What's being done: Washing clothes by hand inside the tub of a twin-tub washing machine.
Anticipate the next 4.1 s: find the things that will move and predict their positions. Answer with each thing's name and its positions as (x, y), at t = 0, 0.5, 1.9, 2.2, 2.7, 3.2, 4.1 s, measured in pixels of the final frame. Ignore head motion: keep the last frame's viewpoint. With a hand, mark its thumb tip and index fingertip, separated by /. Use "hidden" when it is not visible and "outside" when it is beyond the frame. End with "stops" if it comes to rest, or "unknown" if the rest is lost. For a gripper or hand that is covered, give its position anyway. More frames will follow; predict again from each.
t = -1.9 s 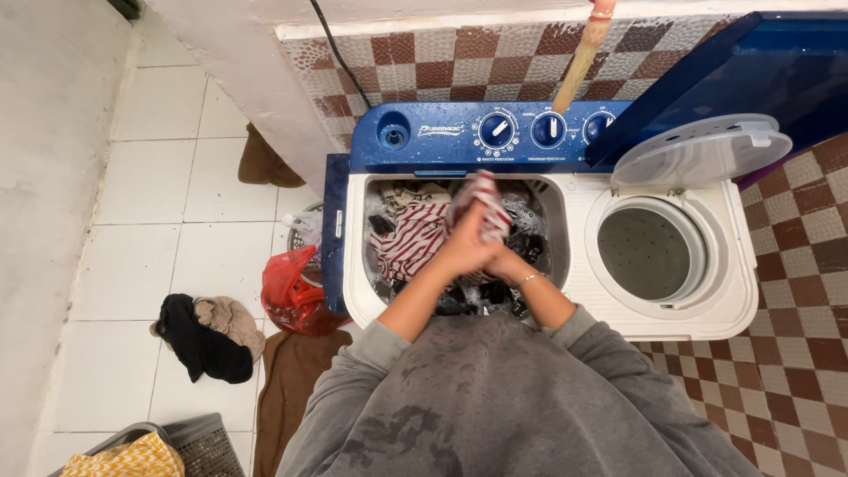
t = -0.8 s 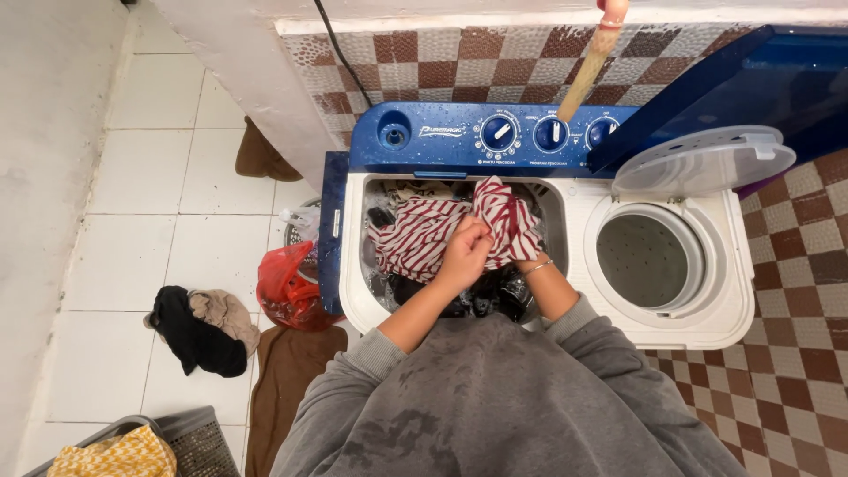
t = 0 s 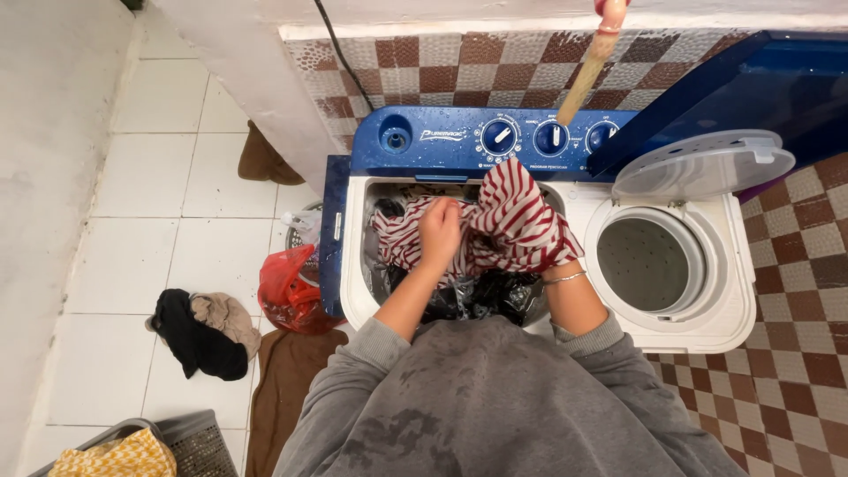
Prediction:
red and white striped shirt: (484, 228) (490, 222) (479, 237) (485, 238) (500, 233) (484, 242) (472, 215)
left hand: (456, 201)/(460, 204) (456, 195)/(460, 188) (488, 236)/(474, 229) (484, 231)/(469, 223) (509, 253)/(501, 241) (466, 224)/(469, 221) (445, 193)/(469, 173)
right hand: (497, 204)/(489, 188) (508, 200)/(497, 180) (530, 193)/(490, 184) (535, 196)/(489, 187) (532, 201)/(491, 195) (480, 241)/(473, 236) (483, 251)/(484, 221)

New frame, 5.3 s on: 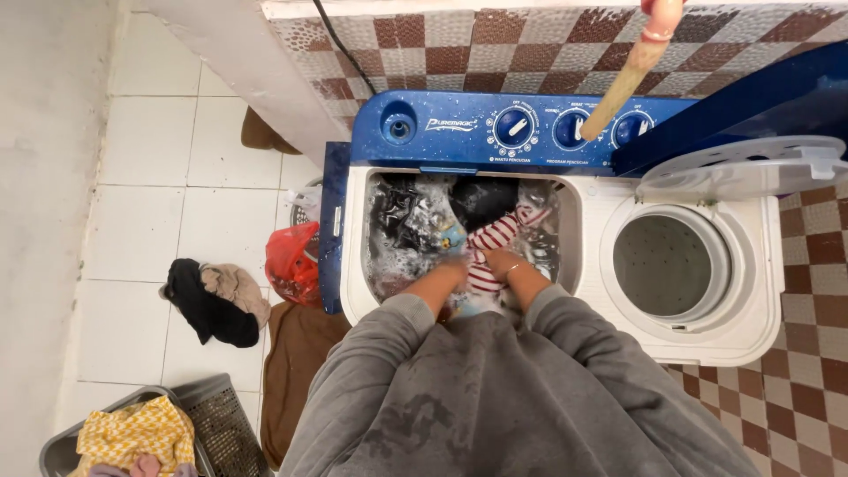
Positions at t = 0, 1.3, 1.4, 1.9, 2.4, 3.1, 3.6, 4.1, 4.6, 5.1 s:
red and white striped shirt: (490, 249) (477, 255) (471, 262) (455, 250) (443, 248) (461, 256) (476, 264) (491, 251) (478, 261) (477, 243)
left hand: (472, 296)/(473, 255) (469, 253)/(467, 233) (462, 243)/(461, 233) (464, 205)/(472, 211) (474, 210)/(489, 215) (463, 304)/(461, 283) (449, 266)/(453, 267) (474, 196)/(486, 209) (466, 230)/(468, 235) (467, 213)/(480, 202)
right hand: (494, 269)/(480, 251) (486, 251)/(487, 237) (487, 251)/(490, 234) (483, 213)/(481, 218) (483, 222)/(475, 229) (502, 288)/(476, 248) (496, 290)/(491, 244) (517, 206)/(517, 207) (477, 247)/(471, 213) (496, 223)/(500, 222)

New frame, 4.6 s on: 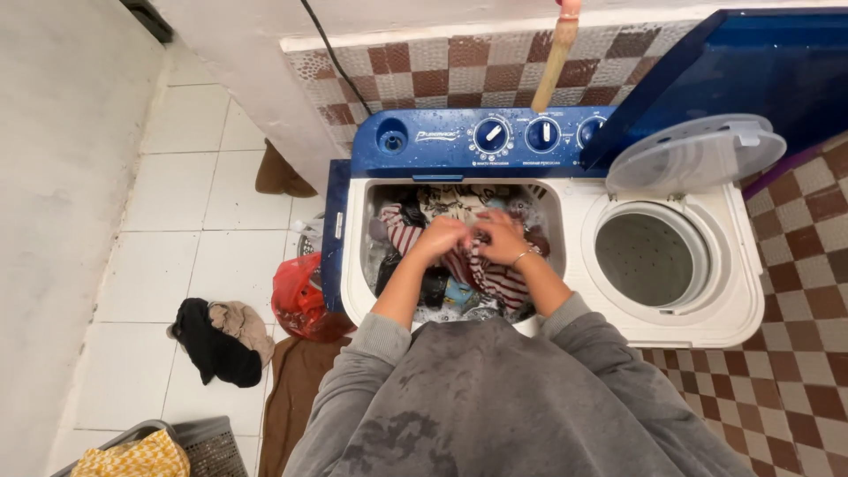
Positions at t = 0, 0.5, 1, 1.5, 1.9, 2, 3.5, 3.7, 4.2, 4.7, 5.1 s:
red and white striped shirt: (477, 258) (476, 240) (497, 246) (483, 237) (485, 246) (485, 244) (487, 257) (496, 253) (471, 262) (483, 281) (464, 270)
left hand: (465, 230)/(467, 236) (465, 214)/(476, 205) (485, 248)/(489, 238) (422, 202)/(419, 218) (457, 263)/(452, 243) (459, 266)/(451, 245) (476, 249)/(461, 217) (444, 247)/(434, 237) (442, 204)/(450, 208) (483, 269)/(474, 244) (453, 221)/(457, 223)
right hand: (476, 245)/(469, 214) (492, 221)/(495, 219) (516, 204)/(520, 197) (534, 212)/(537, 194) (505, 276)/(493, 239) (500, 275)/(493, 239) (514, 202)/(524, 195) (464, 245)/(465, 224) (468, 235)/(468, 232) (509, 223)/(524, 216) (472, 286)/(478, 238)

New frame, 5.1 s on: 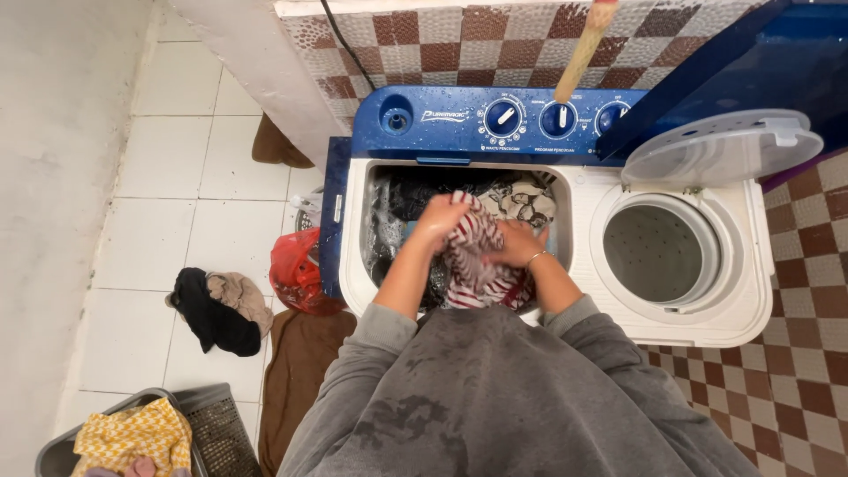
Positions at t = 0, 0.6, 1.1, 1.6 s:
red and white striped shirt: (477, 254) (483, 253) (486, 233) (477, 209)
left hand: (468, 204)/(471, 206) (476, 202)/(485, 207) (484, 266)/(478, 258) (471, 183)/(487, 185)
right hand: (484, 272)/(491, 222) (498, 217)/(504, 210) (505, 264)/(489, 227) (473, 222)/(476, 199)

